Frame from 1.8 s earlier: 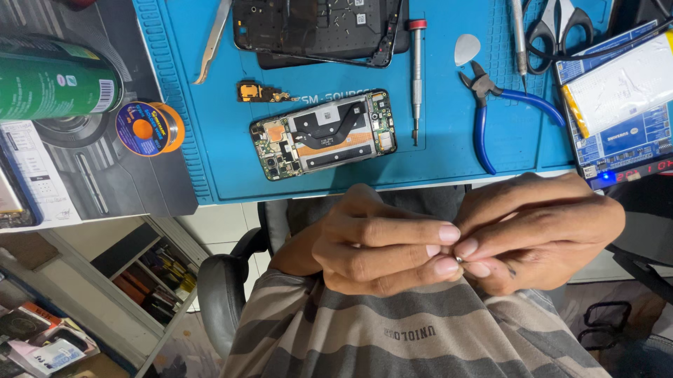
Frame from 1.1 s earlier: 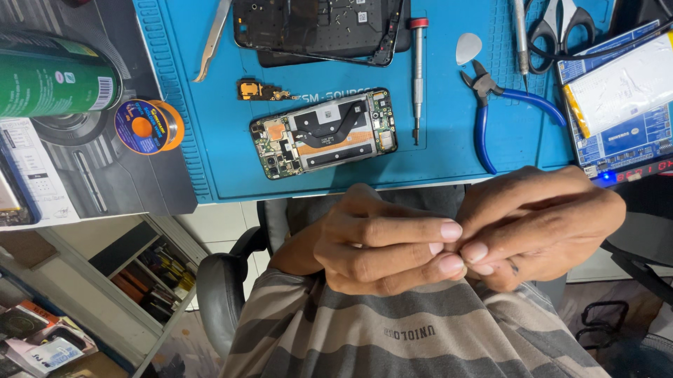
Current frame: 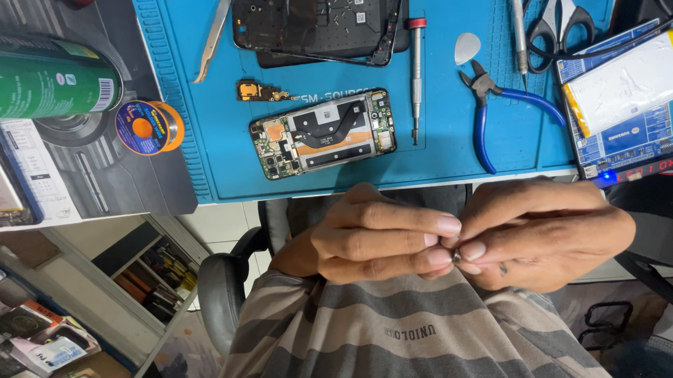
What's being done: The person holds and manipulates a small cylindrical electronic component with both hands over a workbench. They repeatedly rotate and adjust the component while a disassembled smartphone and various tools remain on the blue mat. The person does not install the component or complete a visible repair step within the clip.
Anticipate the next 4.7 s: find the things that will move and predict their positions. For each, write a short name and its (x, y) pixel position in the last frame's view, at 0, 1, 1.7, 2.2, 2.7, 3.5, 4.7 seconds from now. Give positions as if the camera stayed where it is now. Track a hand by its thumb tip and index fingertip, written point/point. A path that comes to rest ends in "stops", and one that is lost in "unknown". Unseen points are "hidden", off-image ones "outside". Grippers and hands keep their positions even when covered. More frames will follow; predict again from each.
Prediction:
small metallic cylindrical component: (455, 257) (456, 261) (454, 262) (452, 260) (450, 258) (438, 256) (434, 268)
left hand: (451, 264)/(444, 262) (445, 262)/(443, 248) (447, 257)/(443, 237) (448, 259)/(440, 236) (462, 252)/(449, 228) (443, 254)/(434, 237) (437, 265)/(431, 253)
right hand: (459, 262)/(469, 240) (463, 263)/(464, 235) (455, 266)/(464, 240) (451, 268)/(462, 238) (450, 262)/(465, 235) (426, 252)/(458, 241) (423, 264)/(452, 255)

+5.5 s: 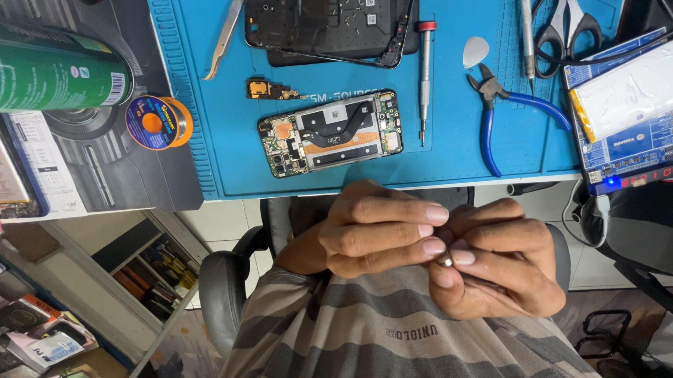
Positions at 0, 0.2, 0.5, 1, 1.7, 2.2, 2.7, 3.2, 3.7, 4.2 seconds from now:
small metallic cylindrical component: (446, 261) (446, 261) (451, 244) (462, 237) (463, 246) (458, 252) (461, 242) (456, 243) (451, 225) (465, 223)
left hand: (445, 252)/(439, 245) (446, 247)/(441, 245) (449, 237)/(437, 230) (453, 228)/(443, 222) (461, 255)/(441, 228) (451, 264)/(438, 233) (454, 260)/(447, 235) (448, 250)/(449, 224) (435, 232)/(455, 214) (459, 236)/(457, 209)
right hand: (436, 261)/(463, 247) (439, 260)/(465, 246) (453, 252)/(466, 232) (461, 226)/(474, 214) (465, 242)/(478, 219) (457, 250)/(473, 227) (455, 236)/(477, 221) (440, 240)/(464, 226) (434, 220)/(473, 216) (443, 215)/(485, 204)

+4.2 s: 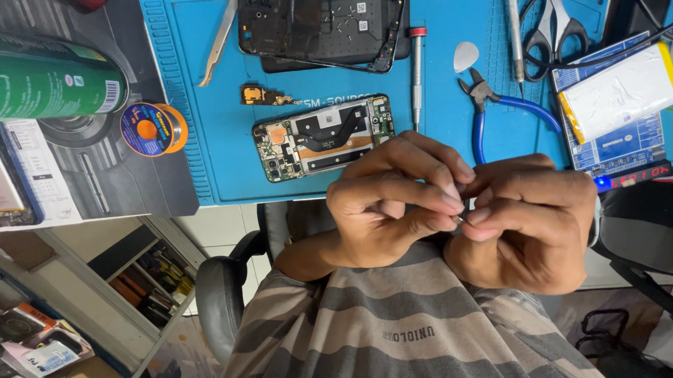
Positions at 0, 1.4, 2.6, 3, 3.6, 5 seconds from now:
small metallic cylindrical component: (460, 219) (469, 244) (459, 249) (456, 254) (459, 255) (470, 230)
left hand: (454, 232)/(452, 206) (464, 254)/(462, 228) (463, 257)/(453, 233) (460, 257)/(450, 238) (450, 266)/(449, 246) (463, 233)/(459, 211)
right hand: (439, 212)/(478, 201) (466, 236)/(491, 222) (444, 234)/(485, 234) (444, 244)/(478, 237) (445, 245)/(475, 237) (456, 232)/(484, 207)

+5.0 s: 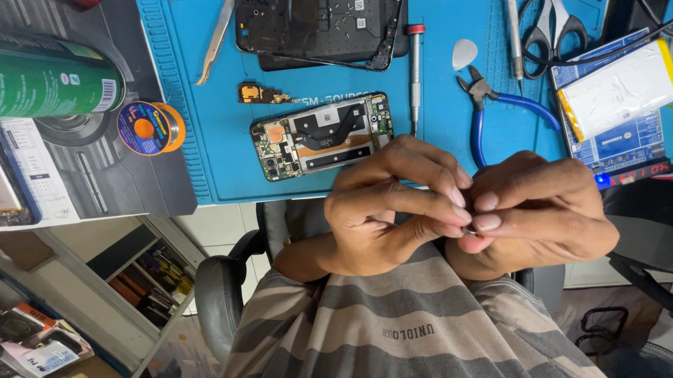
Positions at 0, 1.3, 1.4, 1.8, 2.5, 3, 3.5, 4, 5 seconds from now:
small metallic cylindrical component: (470, 232) (472, 243) (471, 242) (475, 258) (461, 261) (452, 252) (449, 253) (445, 245) (450, 243)
left hand: (464, 236)/(460, 214) (467, 247)/(460, 234) (468, 246)/(458, 233) (463, 268)/(462, 242) (449, 265)/(452, 240) (440, 257)/(446, 241) (437, 257)/(442, 241) (434, 245)/(435, 228) (436, 243)/(437, 224)
right hand: (456, 234)/(484, 209) (443, 224)/(484, 218) (435, 221)/(476, 218) (448, 249)/(496, 240) (440, 249)/(476, 243) (429, 246)/(468, 232) (425, 251)/(456, 238) (423, 265)/(456, 242) (423, 241)/(454, 217)

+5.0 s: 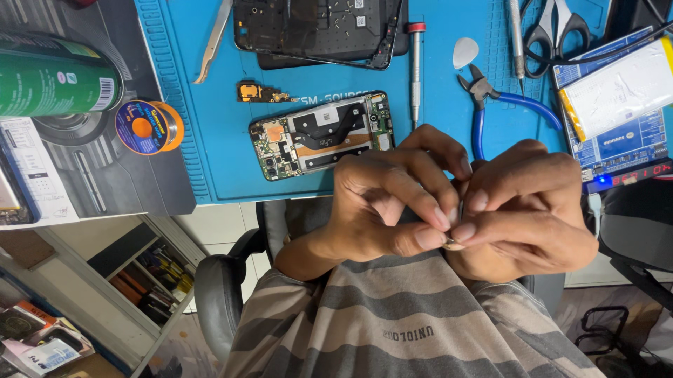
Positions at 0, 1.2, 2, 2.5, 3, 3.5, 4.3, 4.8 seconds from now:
small metallic cylindrical component: (451, 244) (449, 234) (453, 228) (449, 206) (445, 184) (448, 189) (454, 198) (446, 186)
left hand: (437, 243)/(438, 224) (447, 260)/(435, 238) (446, 260)/(439, 237) (454, 225)/(438, 201) (452, 201)/(433, 182) (450, 209)/(437, 191) (454, 217)/(440, 196) (457, 200)/(440, 187)
right hand: (423, 241)/(455, 217) (425, 230)/(466, 235) (443, 229)/(468, 215) (433, 213)/(461, 194) (429, 189)/(464, 169) (419, 198)/(456, 185) (429, 207)/(465, 185) (428, 197)/(460, 175)

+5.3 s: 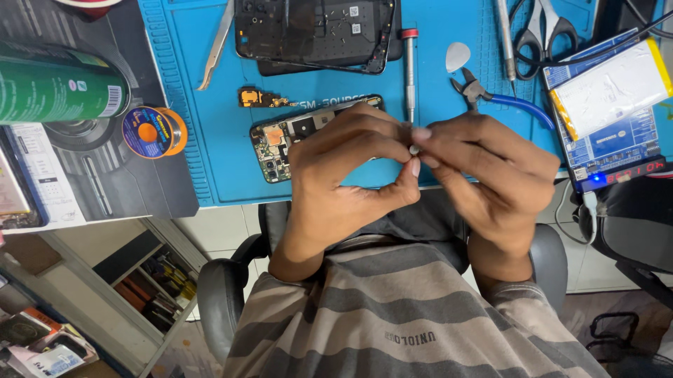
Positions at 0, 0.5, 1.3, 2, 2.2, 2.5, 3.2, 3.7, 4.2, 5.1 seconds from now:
small metallic cylindrical component: (413, 150) (428, 155) hidden hidden hidden hidden hidden hidden hidden (419, 155)
left hand: (417, 160)/(407, 153) (452, 180)/(446, 155) (420, 194)/(429, 170) (414, 179)/(415, 160) (417, 168)/(416, 154) (429, 171)/(423, 160) (420, 169)/(412, 154) (416, 168)/(411, 154) (419, 171)/(416, 154) (415, 167)/(403, 154)
right hand: (424, 150)/(429, 129) (437, 161)/(436, 150) (432, 178)/(442, 161) (422, 167)/(438, 151) (423, 163)/(444, 146) (430, 157)/(449, 147) (427, 162)/(443, 145) (435, 161)/(446, 144) (436, 159)/(443, 144) (420, 165)/(436, 144)

